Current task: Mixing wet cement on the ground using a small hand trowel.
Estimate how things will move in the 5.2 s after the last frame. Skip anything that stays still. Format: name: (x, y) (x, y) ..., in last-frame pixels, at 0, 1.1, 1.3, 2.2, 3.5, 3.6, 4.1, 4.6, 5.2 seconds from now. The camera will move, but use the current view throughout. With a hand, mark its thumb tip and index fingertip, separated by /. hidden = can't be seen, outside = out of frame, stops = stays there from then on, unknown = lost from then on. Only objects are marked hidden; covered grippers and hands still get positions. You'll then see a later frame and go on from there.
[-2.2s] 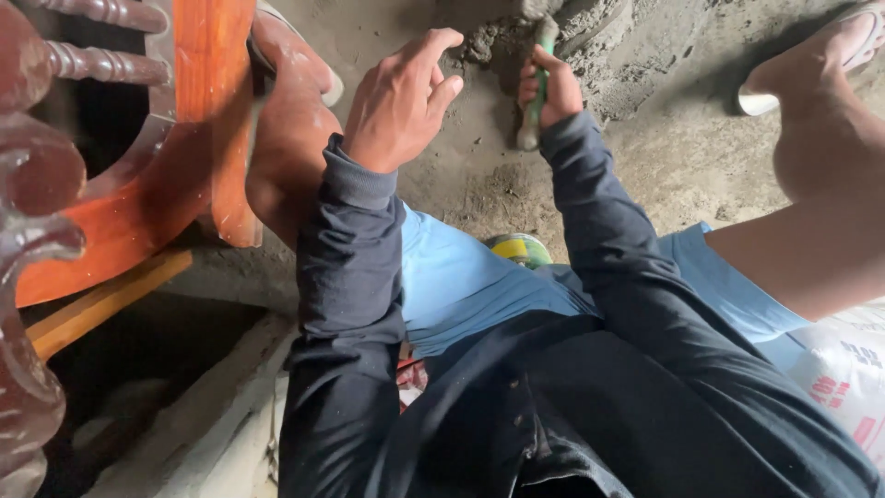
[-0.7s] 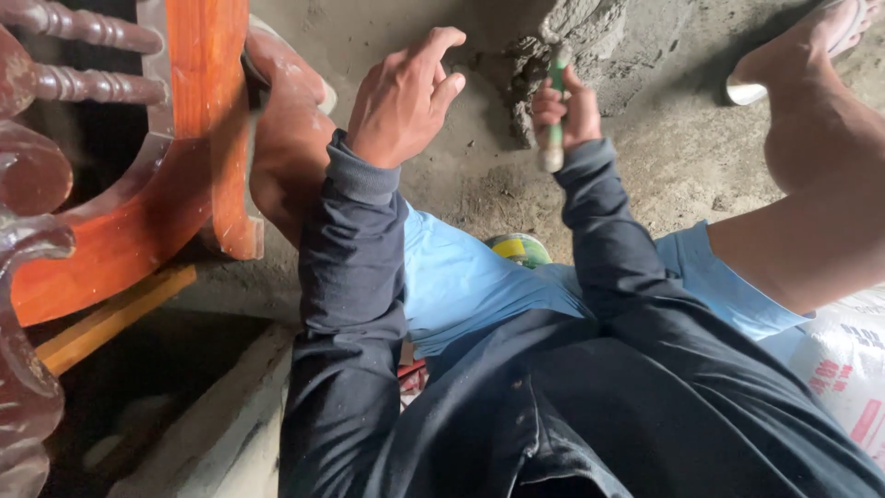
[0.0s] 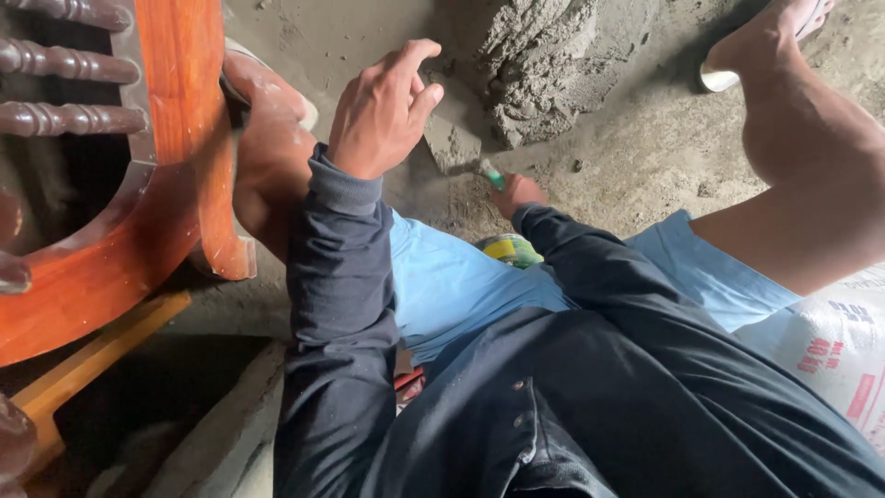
green-handled hand trowel: (483, 166) (530, 114) (557, 72) (544, 163) (494, 118) (483, 162) (512, 89) (565, 69) (561, 109)
left hand: (433, 87)/(435, 50) (432, 101)/(439, 72) (425, 101)/(441, 75) (442, 78)/(446, 55) (448, 62)/(451, 48) (445, 63)/(448, 48) (435, 69)/(438, 54) (428, 73)/(430, 55) (445, 85)/(448, 64)
right hand: (493, 187)/(503, 191) (526, 116)/(530, 145) (557, 73)/(548, 109) (577, 164)/(591, 175) (506, 155)/(514, 159) (498, 189)/(506, 191) (512, 127)/(525, 128) (568, 69)/(564, 104) (543, 138)/(545, 158)

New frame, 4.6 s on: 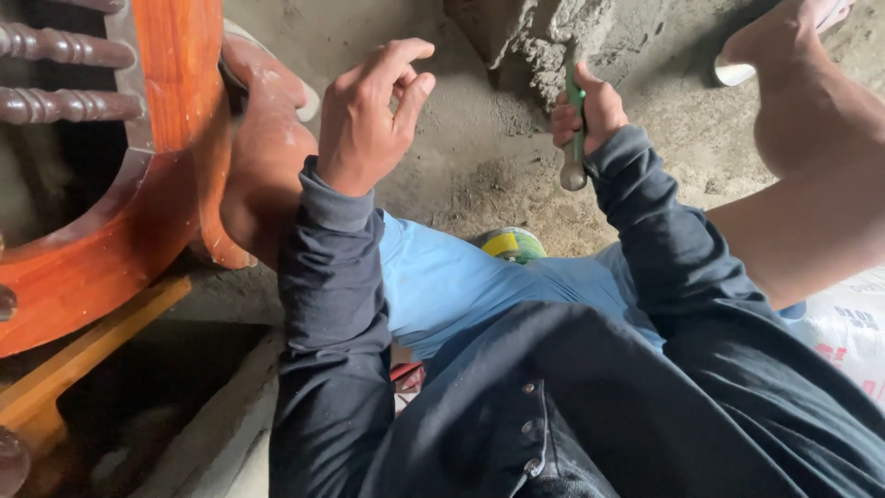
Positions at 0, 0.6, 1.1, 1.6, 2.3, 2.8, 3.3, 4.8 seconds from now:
green-handled hand trowel: (571, 62) (566, 104) (559, 158) (558, 79) (548, 54) (553, 71) (498, 119) (579, 53)
left hand: (426, 71)/(428, 52) (444, 83)/(447, 61) (451, 94)/(456, 71) (446, 91)/(452, 66) (446, 98)/(453, 72) (444, 100)/(451, 74) (439, 95)/(446, 73) (442, 98)/(451, 81)
right hand: (574, 62)/(568, 99) (546, 134)/(547, 155) (519, 186)/(524, 188) (519, 119)/(530, 124) (543, 126)/(549, 106) (564, 140)/(564, 122) (529, 172)/(523, 152) (600, 128)/(595, 86)

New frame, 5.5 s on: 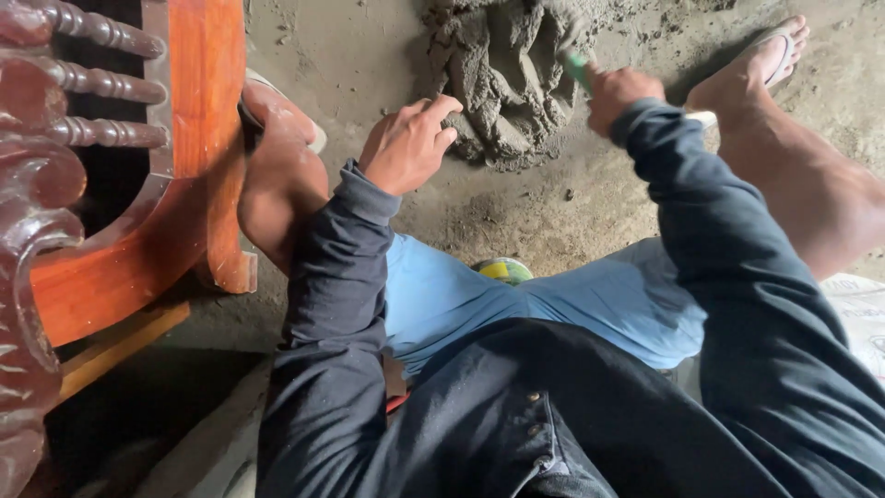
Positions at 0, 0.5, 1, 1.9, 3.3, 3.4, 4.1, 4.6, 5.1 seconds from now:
green-handled hand trowel: (567, 53) (594, 39) (601, 52) (527, 69) (460, 195) (475, 173) (482, 131) (522, 152) (506, 185)
left hand: (447, 125)/(453, 115) (440, 133)/(451, 115) (439, 135)/(446, 115) (430, 138)/(437, 118) (484, 191)/(494, 209) (499, 175)/(503, 194) (498, 157)/(486, 163) (509, 182)/(505, 171) (506, 201)/(483, 212)
right hand: (609, 109)/(579, 70) (619, 110)/(623, 98) (633, 107)/(633, 107) (573, 122)/(563, 105) (584, 164)/(581, 136) (586, 167)/(583, 137) (604, 155)/(603, 115) (621, 138)/(624, 97) (632, 129)/(634, 93)

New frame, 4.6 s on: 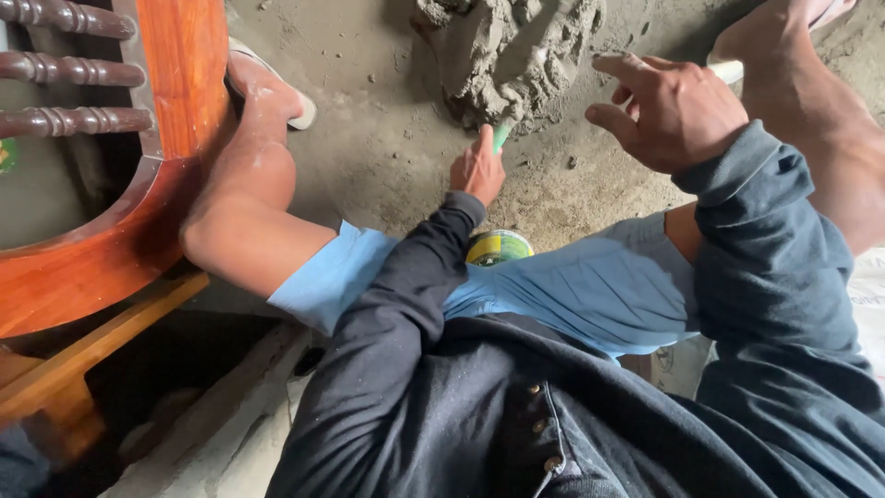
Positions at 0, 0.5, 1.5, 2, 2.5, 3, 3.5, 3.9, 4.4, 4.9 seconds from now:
green-handled hand trowel: (509, 119) (496, 155) (502, 128) (503, 164) (529, 138) (543, 110) (522, 86) (595, 106) (464, 38) (473, 151)
left hand: (495, 152)/(492, 141) (494, 172)/(472, 183) (504, 143)/(486, 156) (498, 177)/(480, 189) (523, 151)/(507, 172) (539, 130)/(527, 156) (521, 112)/(511, 134) (590, 124)/(575, 143) (475, 64)/(479, 73) (466, 154)/(497, 170)
right hand: (585, 109)/(593, 59) (598, 99)/(604, 54) (607, 95)/(620, 31) (613, 97)/(625, 37) (629, 90)/(655, 92) (659, 74)/(679, 84) (665, 77)/(691, 84) (668, 72)/(697, 77) (661, 68)/(689, 81) (638, 84)/(659, 64)

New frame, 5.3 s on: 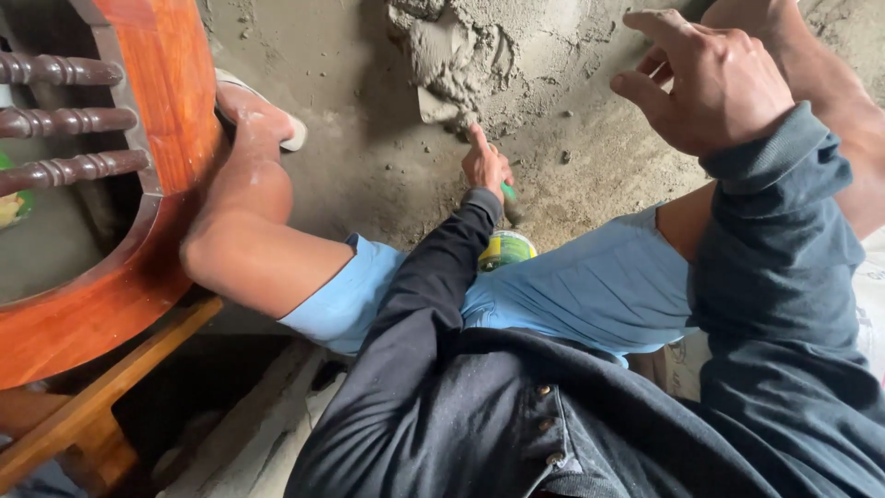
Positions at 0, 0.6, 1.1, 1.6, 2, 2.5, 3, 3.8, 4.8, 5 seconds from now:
green-handled hand trowel: (467, 125) (443, 75) (417, 72) (455, 101) (372, 75) (394, 81) (365, 104) (340, 39) (277, 60) (271, 30)
left hand: (473, 123)/(494, 155) (456, 117)/(431, 103) (436, 110)/(427, 106) (448, 146)/(440, 133) (400, 104)/(370, 101) (419, 104)/(396, 105) (391, 121)/(376, 124) (361, 76)/(351, 70) (296, 82)/(272, 73) (296, 51)/(267, 43)
right hand: (620, 78)/(628, 20) (614, 79)/(626, 21) (621, 82)/(633, 27) (620, 79)/(632, 16) (617, 80)/(628, 19) (617, 87)/(629, 31) (609, 82)/(618, 16) (612, 68)/(628, 0) (585, 62)/outside (591, 59)/outside

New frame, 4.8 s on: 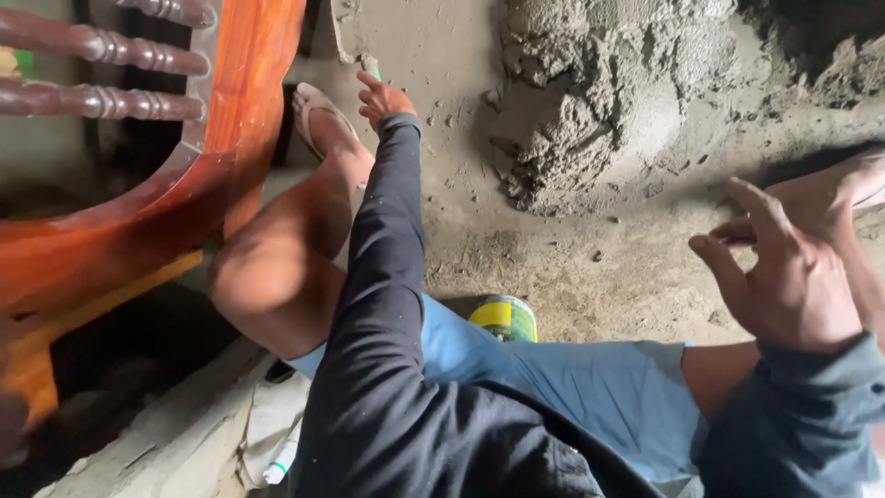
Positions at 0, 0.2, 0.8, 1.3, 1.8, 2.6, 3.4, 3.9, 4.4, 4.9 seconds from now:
green-handled hand trowel: (365, 61) (368, 29) (424, 30) (360, 52) (447, 56) outside outside (472, 35) (410, 30) outside
left hand: (374, 89)/(355, 71) (384, 58)/(359, 39) (431, 78)/(415, 36) (384, 82)/(355, 57) (442, 106)/(432, 61) (387, 18)/outside outside (468, 85)/(461, 44) (410, 86)/(398, 37) (379, 30)/outside
right hand: (698, 243)/(733, 183) (705, 243)/(736, 184) (698, 235)/(728, 176) (697, 232)/(730, 175) (694, 225)/(725, 164) (694, 223)/(763, 133) (691, 221)/(756, 136) (692, 227)/(758, 136) (724, 248)/(794, 176) (716, 233)/(780, 156)

